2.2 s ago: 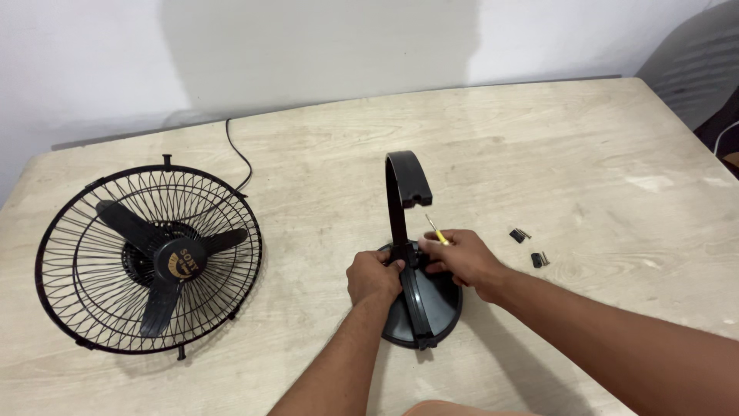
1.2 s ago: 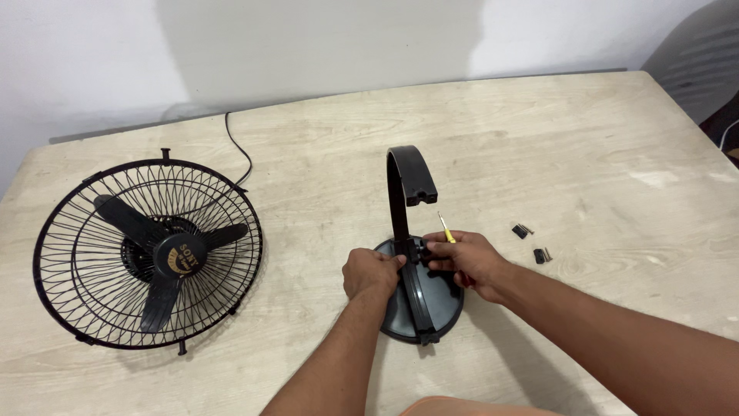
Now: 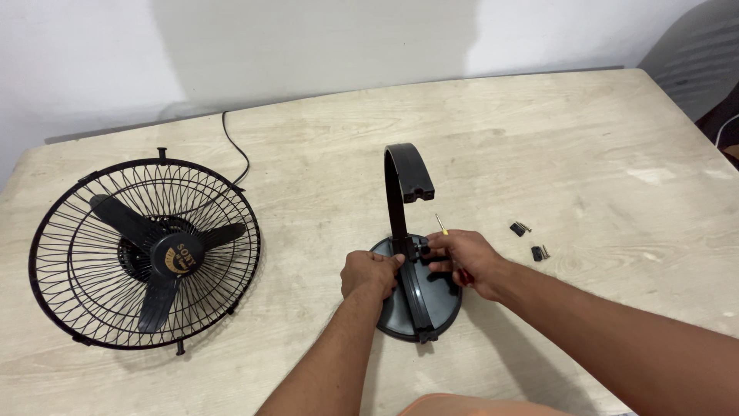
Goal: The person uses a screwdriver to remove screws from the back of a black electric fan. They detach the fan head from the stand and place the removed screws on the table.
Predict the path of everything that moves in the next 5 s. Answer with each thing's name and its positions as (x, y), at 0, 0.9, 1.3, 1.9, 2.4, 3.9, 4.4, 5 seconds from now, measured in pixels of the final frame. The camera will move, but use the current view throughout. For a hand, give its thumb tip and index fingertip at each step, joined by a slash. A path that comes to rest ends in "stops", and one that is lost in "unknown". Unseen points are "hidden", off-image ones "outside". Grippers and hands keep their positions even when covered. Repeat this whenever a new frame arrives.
yellow and red screwdriver: (445, 233) (441, 231) (444, 234) (444, 239) (445, 249) (453, 253) (449, 257) (446, 257)
black knob bolt: (425, 250) (429, 252) (428, 252) (429, 255) (433, 271) (434, 276) stops
left hand: (405, 259)/(392, 272) (404, 262)/(393, 267) (403, 261)/(386, 254) (405, 264)/(391, 262) (431, 280)/(405, 277) (424, 286)/(401, 279) stops
right hand: (433, 239)/(425, 245) (434, 232)/(433, 253) (430, 237)/(430, 252) (429, 240)/(432, 255) (433, 255)/(427, 264) (440, 264)/(434, 268) (439, 266)/(428, 266) (437, 262)/(435, 273)

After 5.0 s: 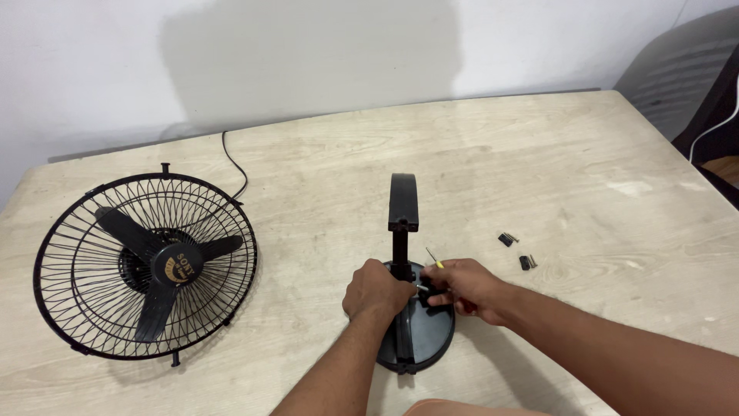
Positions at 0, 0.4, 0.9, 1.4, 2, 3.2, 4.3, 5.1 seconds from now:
yellow and red screwdriver: (439, 265) (451, 267) (503, 289) (559, 313) (604, 303) (625, 283) (535, 276) (442, 269)
black knob bolt: (426, 288) (435, 286) (462, 258) (477, 263) (567, 313) (561, 289) stops
left hand: (414, 294)/(392, 287) (418, 291)/(386, 273) (458, 295)/(444, 272) (491, 281)/(471, 256) (568, 299)/(564, 320) (570, 286)/(572, 296) (495, 276)/(495, 289) (417, 283)/(406, 276)
right hand: (430, 270)/(428, 281) (440, 290)/(430, 278) (487, 305)/(484, 298) (545, 320)/(541, 330) (586, 320)/(573, 309) (612, 289)/(602, 291) (523, 283)/(514, 293) (427, 273)/(418, 273)

